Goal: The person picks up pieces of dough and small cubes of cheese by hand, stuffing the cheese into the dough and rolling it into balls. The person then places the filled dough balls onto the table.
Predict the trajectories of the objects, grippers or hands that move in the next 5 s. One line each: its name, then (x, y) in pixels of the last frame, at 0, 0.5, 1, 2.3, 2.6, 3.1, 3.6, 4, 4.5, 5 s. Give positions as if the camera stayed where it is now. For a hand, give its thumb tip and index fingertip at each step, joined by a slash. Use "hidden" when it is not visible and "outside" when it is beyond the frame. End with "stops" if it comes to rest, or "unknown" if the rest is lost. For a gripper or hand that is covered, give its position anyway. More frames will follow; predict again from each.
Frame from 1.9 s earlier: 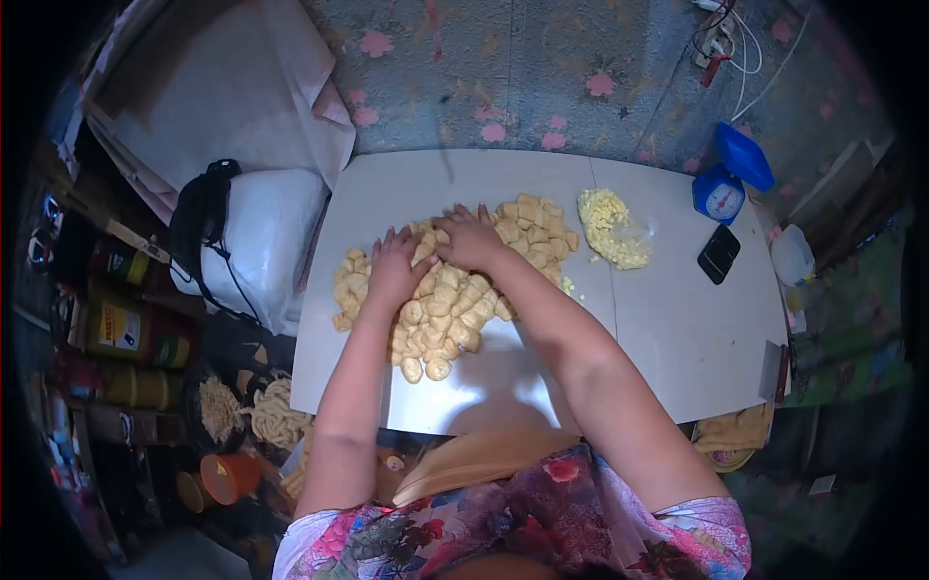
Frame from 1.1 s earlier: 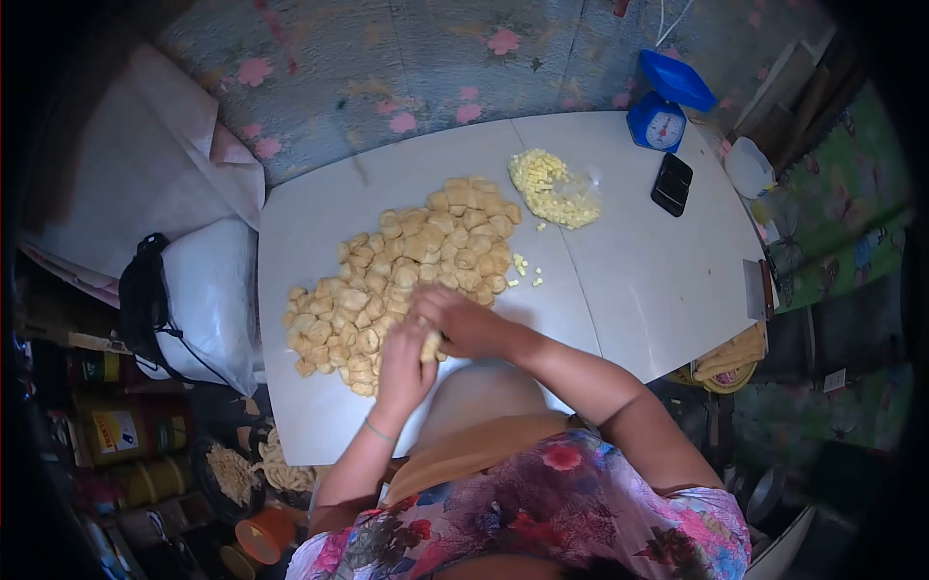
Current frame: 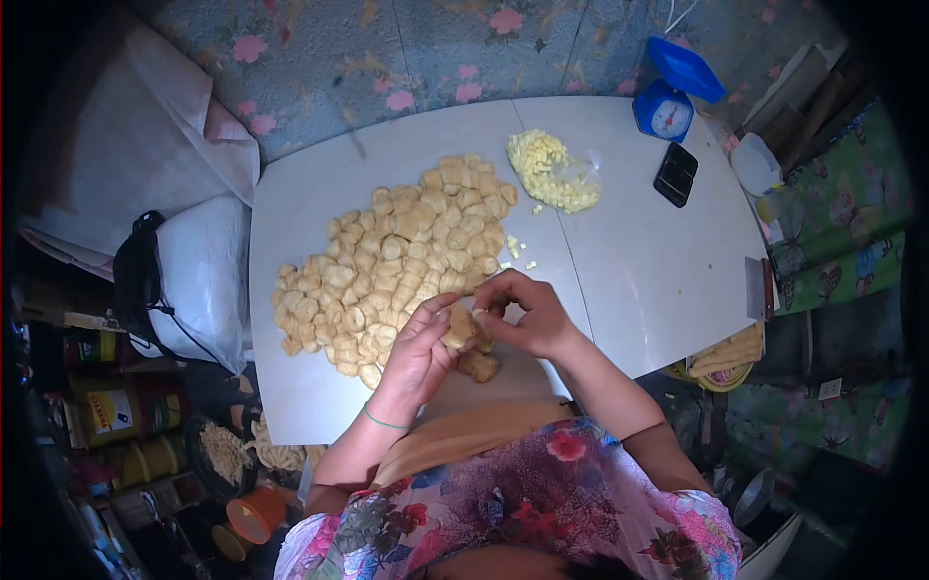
dough piece: (459, 325) (451, 328) (455, 336) (575, 312) stops
small cheese cube: (531, 264) (531, 264) (531, 264) (537, 267) (541, 307) hidden hidden hidden hidden hidden
left hand: (441, 313)/(457, 299) (432, 313)/(456, 304) (445, 320)/(456, 308) (533, 381)/(541, 370) (522, 343)/(521, 331) (513, 328)/(518, 331) (485, 362)/(479, 359) (495, 358)/(487, 353) (475, 339)/(487, 334) (492, 333)/(504, 322)
right hand: (481, 316)/(478, 296) (477, 321)/(475, 287) (475, 338)/(467, 309) (546, 271)/(541, 261) (542, 315)/(540, 306) (526, 336)/(522, 327) (492, 325)/(484, 316) (497, 327)/(489, 316) (525, 313)/(508, 311) (535, 340)/(522, 325)

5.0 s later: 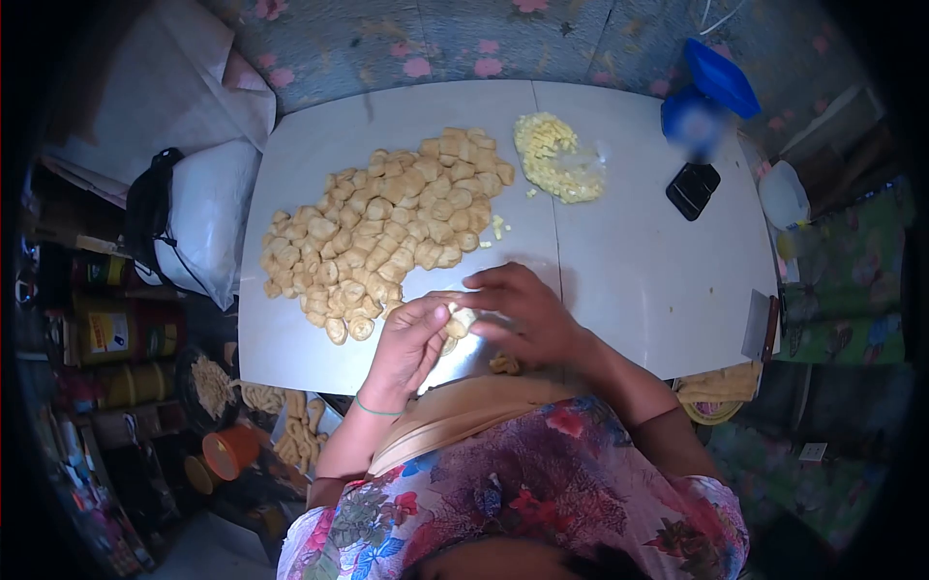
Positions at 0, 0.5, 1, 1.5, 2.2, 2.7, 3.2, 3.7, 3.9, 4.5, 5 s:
dough piece: (459, 320) (458, 316) (454, 320) hidden hidden hidden hidden (503, 334) stops
dough piece: hidden hidden hidden hidden (438, 340) (433, 327) (426, 323) (416, 304) (418, 300) (416, 317) (350, 336)
left hand: (440, 308)/(456, 299) (425, 311)/(445, 313) (411, 297)/(436, 298) (423, 314)/(452, 320) (413, 329)/(415, 328) (423, 338)/(422, 316) (436, 329)/(417, 321) (410, 307)/(406, 295) (407, 302)/(407, 289) (414, 316)/(415, 297) (342, 338)/(343, 325)
right hand: (479, 324)/(469, 305) (467, 319)/(457, 303) (469, 330)/(459, 309) (447, 330)/(440, 313) (446, 334)/(444, 324) (446, 323)/(443, 308) (458, 328)/(446, 309) (510, 250)/(505, 242) (511, 230)/(511, 222) (431, 314)/(416, 300) (429, 318)/(415, 299)

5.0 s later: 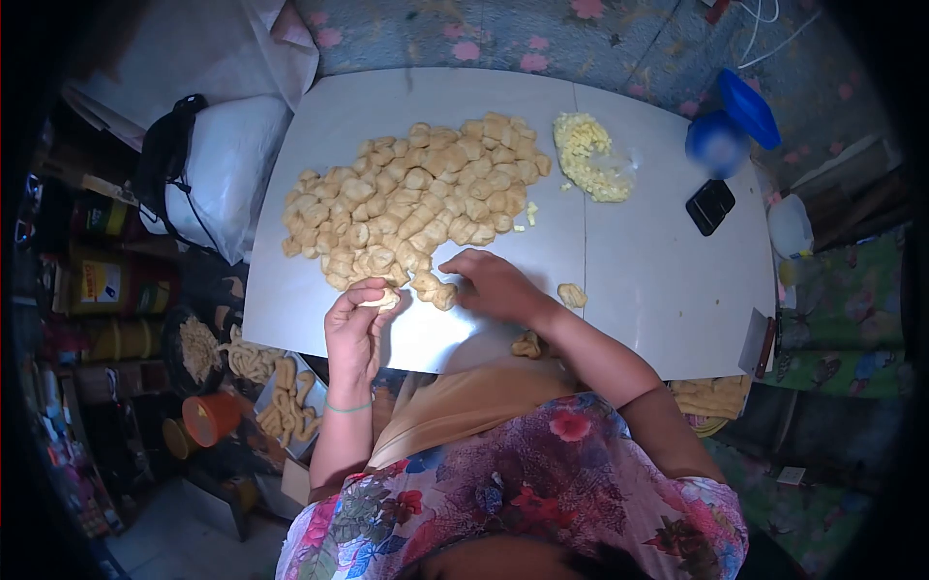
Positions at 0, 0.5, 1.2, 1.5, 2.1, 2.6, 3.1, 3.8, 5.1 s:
dough piece: (382, 299) (408, 327) (438, 346) (438, 346) (438, 346) (438, 346) (438, 346) (438, 346) hidden
dough piece: (443, 296) (441, 291) (482, 279) (513, 271) (509, 281) (509, 281) (509, 281) hidden hidden
dough piece: (424, 283) (424, 283) (434, 295) (408, 304) (437, 282) (464, 277) (474, 275) (485, 276) (495, 278)
small cheese cube: hidden hidden hidden hidden (525, 243) (537, 244) (509, 239) (494, 262) hidden
left hand: (372, 300)/(375, 286) (409, 324)/(412, 309) (451, 300)/(450, 283) (408, 303)/(415, 295) (427, 285)/(436, 266) (456, 278)/(470, 263) (468, 274)/(479, 260) (481, 279)/(491, 263) (489, 284)/(490, 262)
right hand: (460, 292)/(449, 270) (455, 295)/(446, 282) (498, 274)/(487, 270) (529, 278)/(519, 278) (532, 248)/(529, 241) (542, 254)/(540, 245) (518, 256)/(511, 245) (498, 277)/(503, 253) (503, 287)/(502, 269)

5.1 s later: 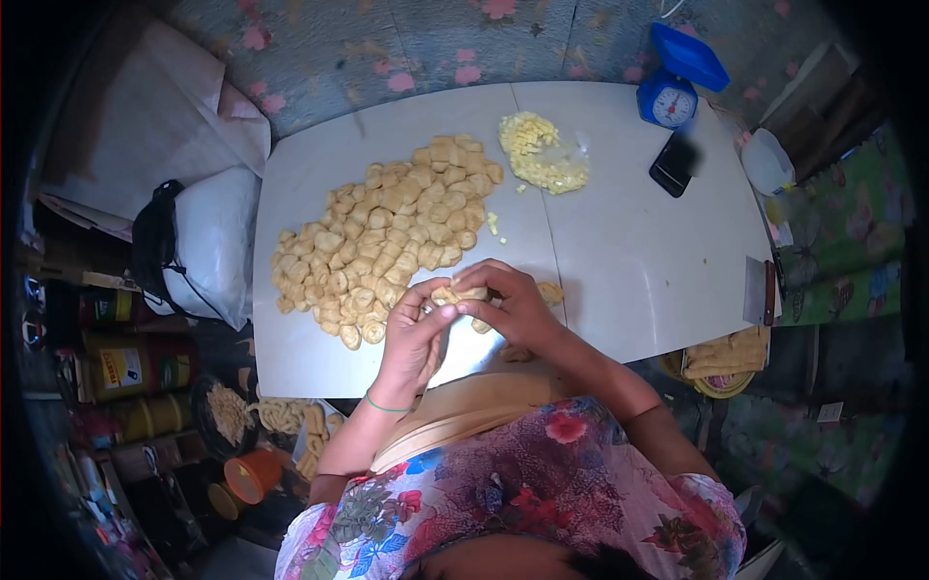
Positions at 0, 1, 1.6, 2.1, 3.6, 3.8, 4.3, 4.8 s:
left hand: (449, 304)/(447, 283) (468, 291)/(451, 262) (343, 294)/(339, 281) (346, 314)/(331, 275) (374, 266)/(401, 260) (387, 264)/(412, 260) (410, 273)/(429, 263) (385, 266)/(414, 253)
right hand: (465, 303)/(459, 287) (466, 330)/(458, 279) (366, 268)/(362, 231) (344, 299)/(339, 281) (503, 247)/(510, 236) (491, 254)/(494, 248) (421, 287)/(415, 265) (426, 305)/(418, 265)

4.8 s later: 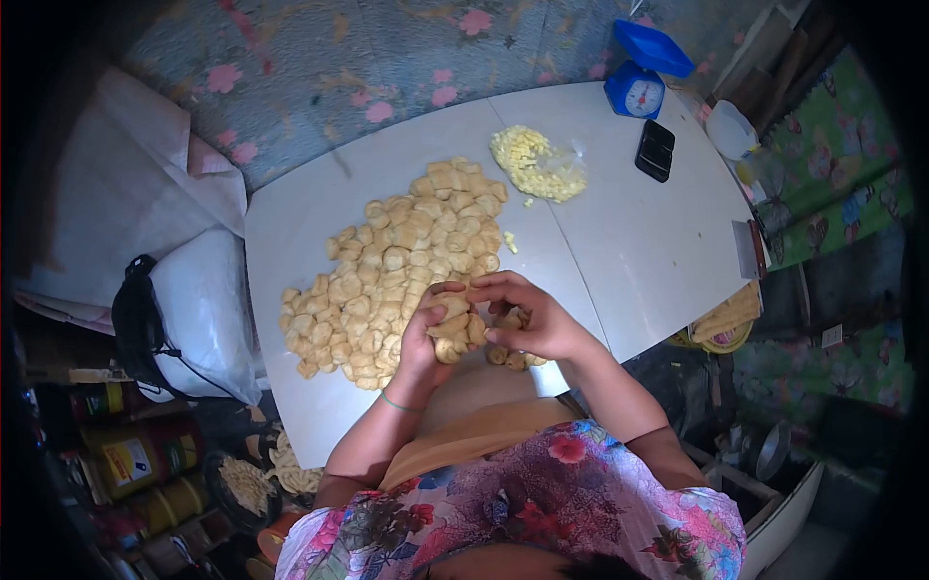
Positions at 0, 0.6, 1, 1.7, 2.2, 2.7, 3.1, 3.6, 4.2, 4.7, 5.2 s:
handful of dough pieces: (456, 325) (465, 321) (462, 322) (456, 318) (455, 310) (450, 302) (459, 311) (451, 332) (485, 347) (559, 322) (557, 300)
small cheese cube: hidden hidden hidden hidden hidden hidden hidden hidden (533, 266) (554, 252) (554, 252)
left hand: (435, 308)/(457, 288) (450, 301)/(473, 290) (448, 298)/(470, 291) (449, 296)/(459, 285) (462, 315)/(460, 285) (465, 314)/(448, 282) (470, 325)/(459, 287) (443, 323)/(451, 302) (472, 339)/(486, 310) (545, 302)/(553, 285) (554, 288)/(552, 274)
right hand: (492, 339)/(473, 301) (485, 316)/(487, 301) (479, 326)/(478, 311) (505, 297)/(499, 274) (483, 316)/(472, 295) (469, 310)/(466, 298) (497, 286)/(487, 271) (553, 265)/(551, 262) (543, 265)/(539, 260) (585, 286)/(583, 266) (585, 284)/(584, 240)

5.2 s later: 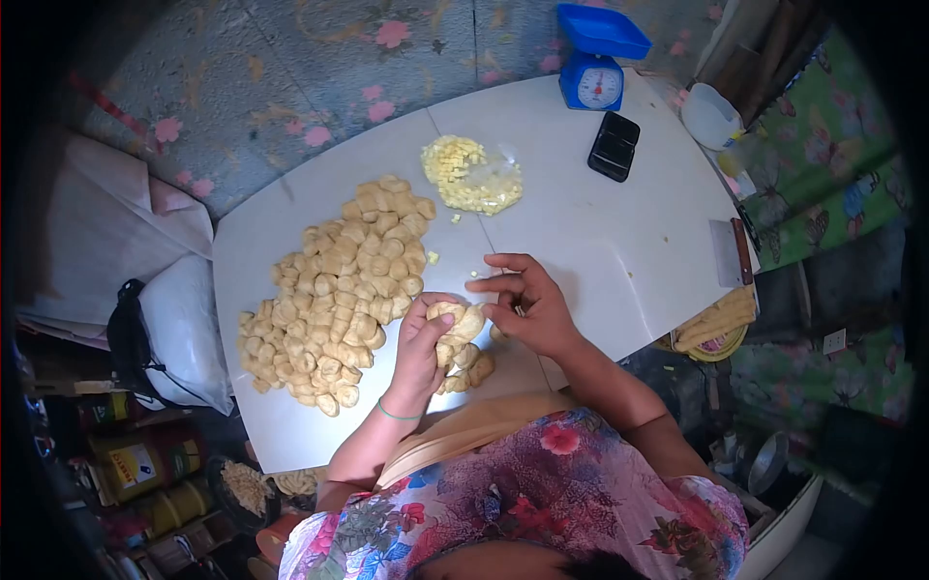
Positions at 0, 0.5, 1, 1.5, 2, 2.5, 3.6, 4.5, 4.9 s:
handful of dough pieces: (456, 331) (430, 314) (441, 336) (443, 357) (416, 366) (415, 377) (411, 369) (417, 374) (401, 357)
small cheese cube: (473, 273) (473, 273) (473, 273) (473, 273) (475, 280) (418, 353) hidden hidden hidden
left hand: (451, 318)/(452, 303) (428, 302)/(425, 287) (437, 326)/(436, 292) (442, 362)/(442, 327) (410, 357)/(405, 329) (407, 362)/(409, 348) (392, 351)/(391, 332) (411, 381)/(400, 338) (391, 362)/(379, 336)
right hand: (484, 314)/(480, 265) (453, 328)/(446, 305) (478, 333)/(465, 305) (489, 305)/(487, 309) (472, 287)/(473, 278) (427, 355)/(419, 348) (428, 400)/(415, 390) (463, 312)/(461, 299) (436, 272)/(427, 260)

